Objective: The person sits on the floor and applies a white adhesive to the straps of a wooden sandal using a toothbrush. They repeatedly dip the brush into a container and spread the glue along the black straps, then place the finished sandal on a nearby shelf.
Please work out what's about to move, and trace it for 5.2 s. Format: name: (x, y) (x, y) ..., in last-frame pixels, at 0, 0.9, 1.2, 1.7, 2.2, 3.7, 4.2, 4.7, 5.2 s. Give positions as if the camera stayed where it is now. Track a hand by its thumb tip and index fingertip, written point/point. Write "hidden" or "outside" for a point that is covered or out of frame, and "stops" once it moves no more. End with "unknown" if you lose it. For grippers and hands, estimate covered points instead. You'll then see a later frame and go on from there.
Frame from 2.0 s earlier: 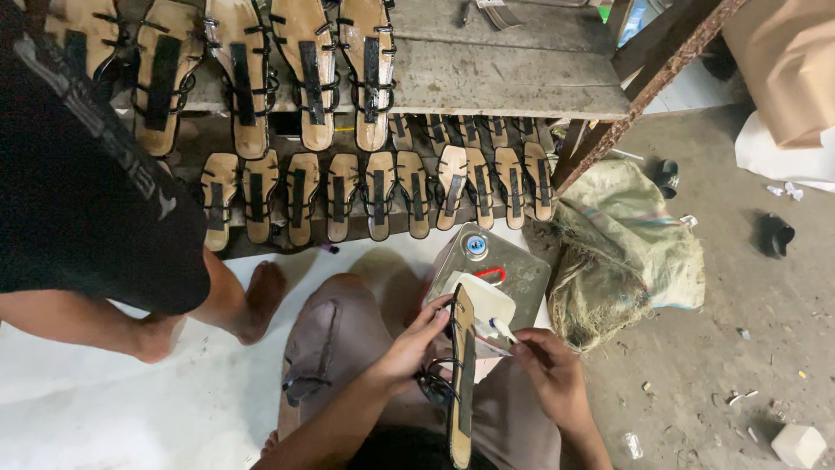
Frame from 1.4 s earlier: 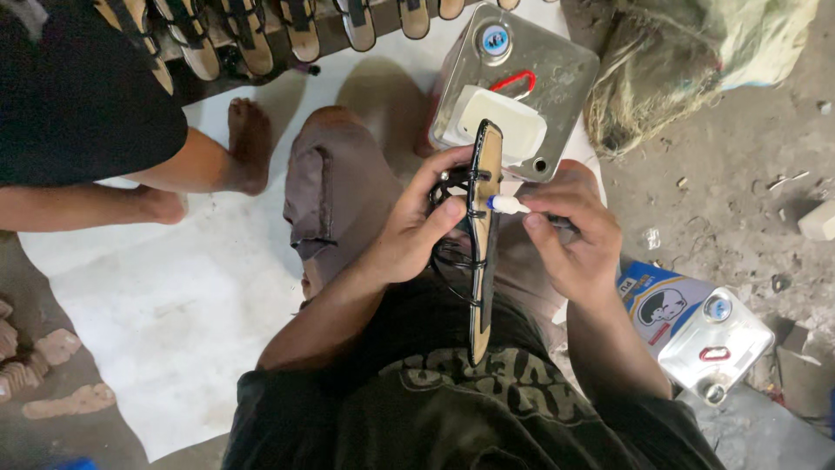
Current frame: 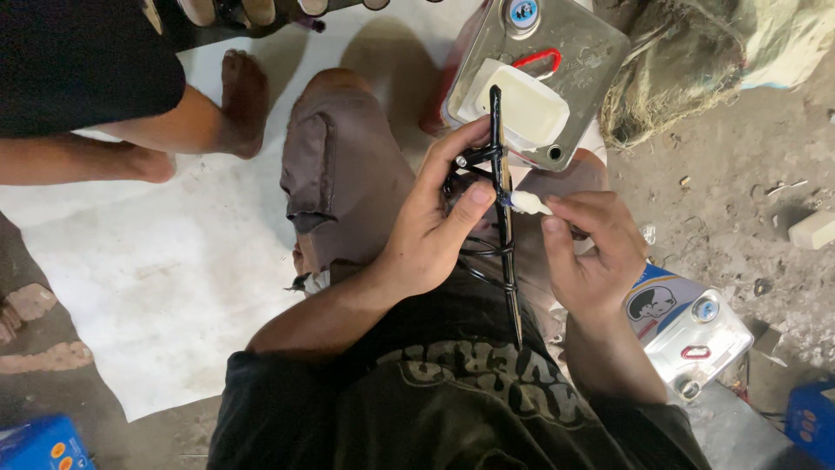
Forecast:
tan sandal with black straps: (502, 219) (508, 248) (472, 217) (493, 288) (474, 228) (491, 208) (485, 190) (512, 115) (479, 113)
white and blue toothbrush: (548, 208) (555, 194) (519, 250) (603, 145) (581, 185) (545, 239) (544, 251) (593, 244) (542, 225)
left hand: (486, 189)/(479, 131) (489, 198)/(504, 142) (422, 154)/(448, 113) (445, 309)/(508, 216) (466, 241)/(460, 151) (490, 248)/(470, 149) (483, 233)/(440, 113) (416, 177)/(400, 140) (416, 170)/(496, 180)
right hand: (553, 213)/(556, 204) (556, 196)/(561, 190) (525, 241)/(526, 232) (565, 131)/(560, 122) (579, 186)/(579, 170) (554, 241)/(556, 231) (553, 251)/(556, 241) (536, 251)/(536, 217) (547, 227)/(556, 207)

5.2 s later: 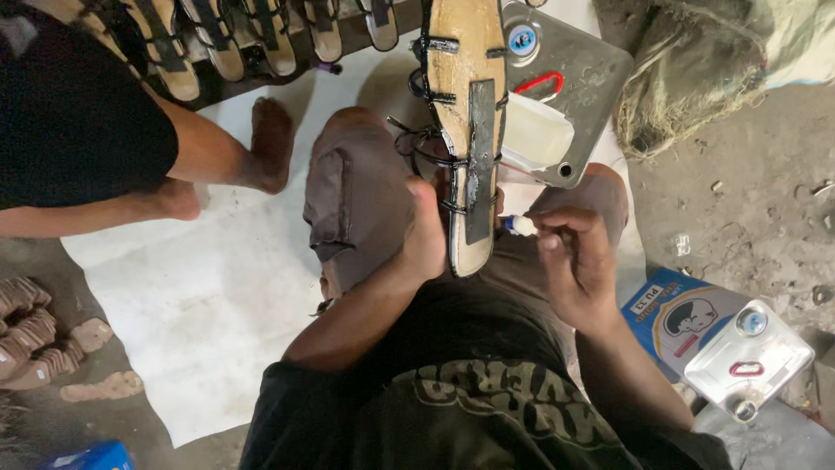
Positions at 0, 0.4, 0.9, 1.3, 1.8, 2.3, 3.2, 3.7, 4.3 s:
tan sandal with black straps: (467, 127) (472, 142) (450, 142) (477, 145) (493, 158) (485, 152) (455, 146) (512, 144) (509, 160)
white and blue toothbrush: (538, 228) (509, 227) (583, 153) (572, 197) (525, 232) (531, 226) (530, 275) (623, 194) (616, 157)
left hand: (411, 185)/(491, 189) (423, 176)/(492, 190) (414, 171)/(461, 188) (441, 185)/(486, 198) (462, 192)/(489, 141) (460, 189)/(478, 136) (415, 162)/(469, 167) (505, 218)/(497, 165) (510, 200)/(488, 147)
right hand: (543, 230)/(549, 210) (514, 227)/(519, 224) (553, 147)/(547, 142) (576, 203)/(570, 190) (533, 231)/(536, 228) (541, 231)/(542, 224) (497, 273)/(520, 244) (569, 179)/(585, 173) (587, 172)/(598, 152)

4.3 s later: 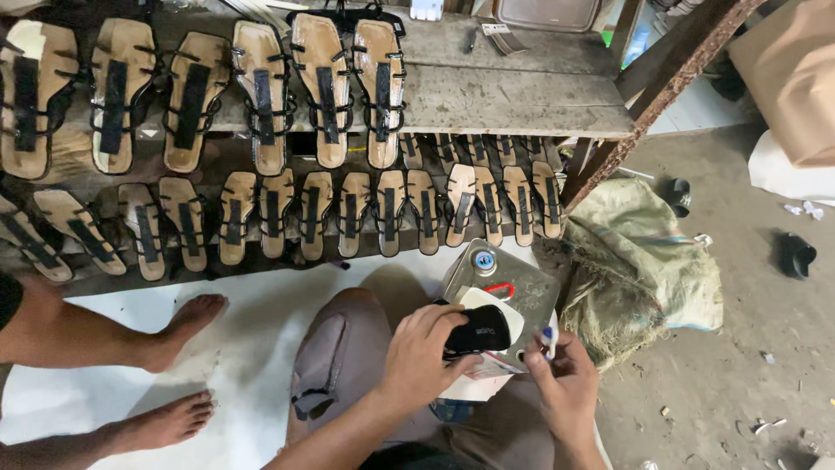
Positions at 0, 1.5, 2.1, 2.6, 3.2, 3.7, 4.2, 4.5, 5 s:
tan sandal with black straps: (475, 332) (461, 322) (465, 326) (473, 337) (489, 356) (487, 358) (485, 356) (487, 365) (483, 356)
white and blue toothbrush: (549, 345) (494, 377) (508, 391) (508, 391) (517, 344) (516, 350) (512, 373) (521, 368) (511, 386)
left hand: (477, 363)/(461, 321) (456, 371)/(458, 364) (464, 366)/(466, 351) (472, 379)/(470, 334) (483, 381)/(489, 332) (483, 365)/(486, 316) (482, 356)/(483, 309) (484, 364)/(487, 318) (481, 355)/(480, 310)
right hand: (532, 354)/(537, 341) (496, 385)/(495, 375) (511, 395)/(512, 387) (510, 398)/(514, 388) (520, 354)/(523, 346) (517, 357)/(522, 350) (519, 373)/(523, 370) (531, 370)/(534, 368) (520, 384)/(521, 381)

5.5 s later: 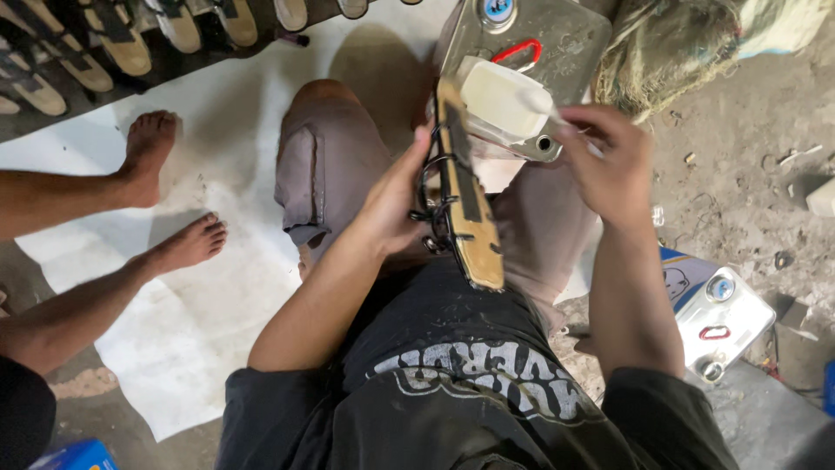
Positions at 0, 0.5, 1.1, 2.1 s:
tan sandal with black straps: (463, 185) (453, 197) (479, 198) (473, 190)
white and blue toothbrush: (571, 128) (597, 167) (519, 204) (521, 244)
left hand: (425, 138)/(460, 135) (418, 177)/(432, 136) (466, 210)/(456, 134) (465, 206)/(452, 137)
right hand: (565, 133)/(565, 119) (566, 152)/(562, 147) (529, 208)/(531, 199) (531, 239)/(532, 233)

